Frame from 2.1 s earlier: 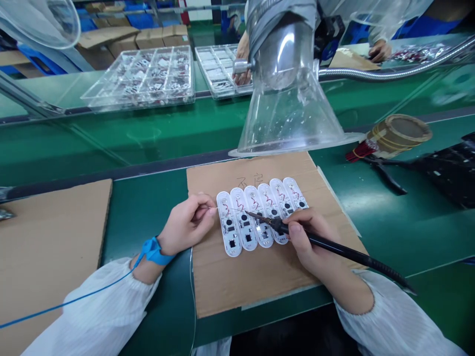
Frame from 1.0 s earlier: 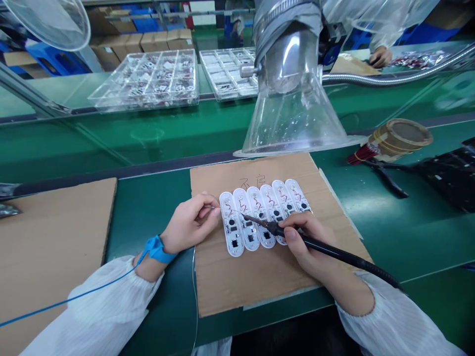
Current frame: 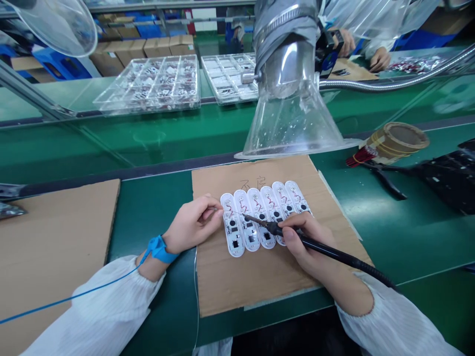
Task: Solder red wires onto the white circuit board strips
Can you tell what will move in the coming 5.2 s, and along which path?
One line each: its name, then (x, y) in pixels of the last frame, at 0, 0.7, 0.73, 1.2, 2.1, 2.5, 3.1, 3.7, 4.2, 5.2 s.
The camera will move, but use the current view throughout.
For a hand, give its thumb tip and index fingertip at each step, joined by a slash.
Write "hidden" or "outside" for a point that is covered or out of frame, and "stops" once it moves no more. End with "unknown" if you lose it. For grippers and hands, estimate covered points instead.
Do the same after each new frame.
black soldering iron: (301, 238) (293, 238) (293, 239) (290, 241) (285, 240) (293, 241) (312, 268) (344, 245) (333, 230) (394, 248)
thin silver solder wire: (195, 267) (191, 266) (191, 266) (191, 266) (192, 266) (191, 268) (260, 322) (216, 344) (213, 326) (255, 290)
panel of white circuit board strips: (266, 217) (266, 217) (266, 217) (266, 217) (266, 217) (266, 217) (266, 217) (268, 218) (261, 205) (262, 205)
left hand: (219, 209)/(220, 212) (213, 209)/(213, 213) (213, 209)/(213, 214) (216, 213)/(215, 217) (216, 214)/(214, 220) (209, 209)/(208, 214) (275, 266)/(273, 270) (221, 246)/(213, 250) (215, 235)/(208, 237) (269, 227)/(270, 231)
right hand: (282, 227)/(283, 230) (274, 226)/(273, 231) (273, 227)/(273, 231) (272, 228)/(272, 233) (263, 231)/(265, 232) (272, 233)/(269, 229) (290, 261)/(290, 267) (328, 243)/(325, 238) (316, 225)/(312, 218) (373, 237)/(368, 238)

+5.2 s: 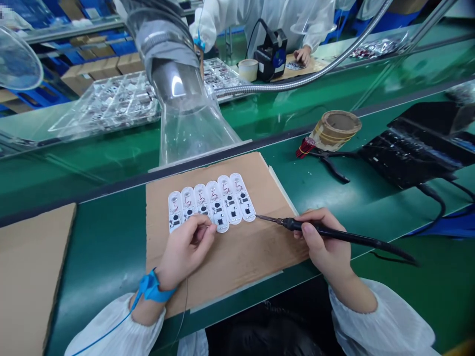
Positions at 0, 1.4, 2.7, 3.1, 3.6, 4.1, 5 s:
black soldering iron: (315, 229) (311, 228) (296, 230) (294, 229) (294, 230) (293, 230) (291, 234)
thin silver solder wire: (187, 289) (186, 287) (180, 284) (182, 284) (181, 285) (181, 284) (167, 282)
left hand: (211, 226)/(212, 230) (211, 227)/(211, 231) (200, 222)/(201, 227) (203, 222)/(204, 227) (203, 223)/(203, 228) (203, 223)/(203, 228) (184, 219)/(185, 224)
right hand: (300, 222)/(298, 223) (295, 223)/(292, 221) (279, 225)/(277, 223) (279, 224)/(277, 222) (279, 225)/(277, 222) (276, 226)/(274, 222) (277, 231)/(274, 225)

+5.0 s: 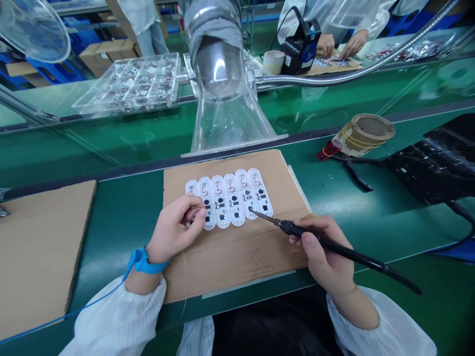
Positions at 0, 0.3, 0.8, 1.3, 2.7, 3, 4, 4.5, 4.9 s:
black soldering iron: (313, 236) (301, 236) (299, 238) (299, 238) (295, 235) (283, 235) (279, 237) stops
thin silver solder wire: (186, 267) (186, 272) (187, 270) (186, 271) (160, 256) (163, 266) stops
left hand: (203, 208)/(204, 214) (209, 216)/(210, 222) (211, 216)/(212, 222) (211, 216)/(212, 222) (185, 200)/(189, 201) (189, 218)/(187, 220) (194, 223)/(193, 227) stops
right hand: (298, 232)/(294, 225) (285, 230)/(282, 228) (284, 231)/(281, 229) (283, 231)/(280, 228) (282, 228)/(278, 226) (269, 227)/(266, 225) (264, 229)/(262, 228) (265, 233)/(261, 229) (262, 235)/(258, 229)

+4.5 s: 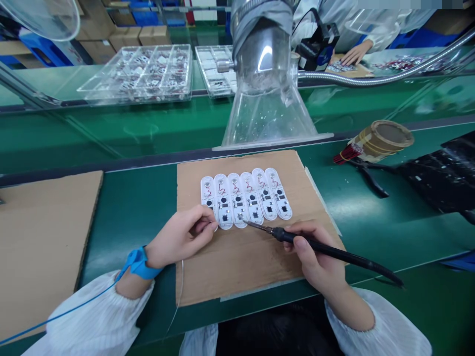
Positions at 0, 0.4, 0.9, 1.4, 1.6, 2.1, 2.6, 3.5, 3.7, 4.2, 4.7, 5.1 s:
black soldering iron: (303, 241) (301, 243) (306, 238) (289, 242) (289, 241) (287, 241) (283, 243) (277, 244) (274, 247) (271, 247) (269, 246) (266, 246)
thin silver solder wire: (183, 271) (182, 272) (173, 268) (175, 268) (175, 268) (175, 268) (174, 268) (168, 252) (169, 256) stops
left hand: (213, 223)/(212, 227) (213, 224)/(212, 228) (199, 217)/(198, 223) (203, 220)/(204, 225) (203, 221)/(204, 225) (202, 222)/(203, 226) (200, 223)/(202, 228) (193, 208)/(193, 213) (195, 217)/(190, 217) stops
right hand: (290, 236)/(285, 232) (286, 238)/(281, 233) (293, 234)/(287, 227) (272, 238)/(270, 231) (273, 237)/(271, 230) (271, 238)/(269, 230) (266, 242)/(263, 233) (265, 242)/(260, 233) (260, 245)/(257, 235) (256, 245)/(253, 235) (255, 248)/(251, 235) (250, 250)/(247, 236)

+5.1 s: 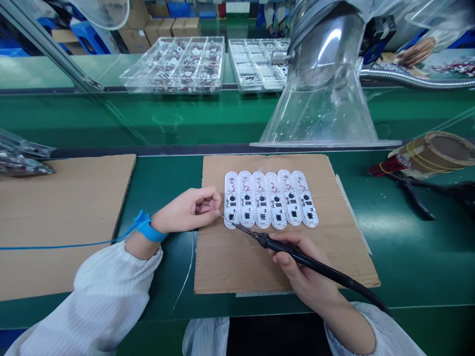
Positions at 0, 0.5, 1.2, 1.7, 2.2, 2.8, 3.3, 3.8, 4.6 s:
black soldering iron: (292, 253) (291, 254) (302, 253) (387, 251) (382, 224) (376, 194) outside outside outside
thin silver solder wire: (193, 247) (193, 247) (192, 242) (173, 234) (185, 223) (185, 191) (177, 187) (207, 187) (253, 188)
panel of white circuit board strips: (269, 199) (269, 199) (269, 199) (269, 199) (274, 199) (308, 100) (245, 76) stops
cardboard sheet with handwritten characters: (276, 221) (276, 221) (276, 221) (272, 230) (274, 234) (267, 171) (272, 225) stops
left hand: (220, 215)/(214, 212) (218, 215)/(212, 213) (211, 204)/(207, 199) (197, 176)/(195, 192) (206, 173)/(201, 189) (198, 139)/(201, 148) (191, 189)/(191, 198) unknown
right hand: (274, 254)/(271, 239) (275, 257)/(269, 239) (288, 257)/(281, 236) (348, 252)/(350, 238) unknown

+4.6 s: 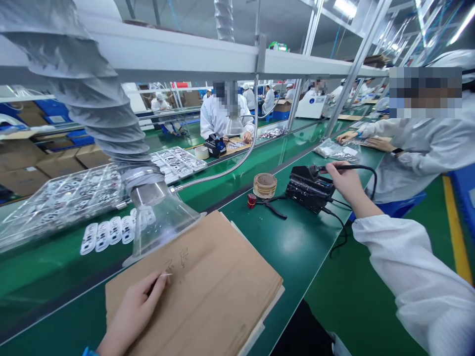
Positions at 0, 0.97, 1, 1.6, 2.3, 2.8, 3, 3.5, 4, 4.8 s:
black soldering iron: (335, 168) (317, 167) stops
thin silver solder wire: (166, 275) (169, 272) (170, 272) outside outside outside outside stops
tape-roll cup holding solder scraps: (265, 186) (269, 175) (270, 176) (191, 288) (193, 288) (193, 288) (193, 288) (193, 289) (191, 293) (185, 294)
left hand: (169, 276)/(165, 292) (170, 270)/(170, 286) (170, 270)/(170, 287) (137, 274)/(166, 261) (185, 332)/(180, 270) (187, 329)/(181, 274) (186, 331)/(181, 273) (190, 331)/(182, 267) (191, 327)/(183, 271) (183, 327)/(175, 280)
right hand: (331, 164)/(332, 167) (264, 184)/(269, 186) (262, 189)/(267, 190) (200, 327)/(180, 281) (210, 313)/(182, 265) (212, 312)/(182, 265) (213, 314)/(183, 264) (208, 311)/(182, 267) (211, 312)/(187, 272) (209, 316)/(184, 271)

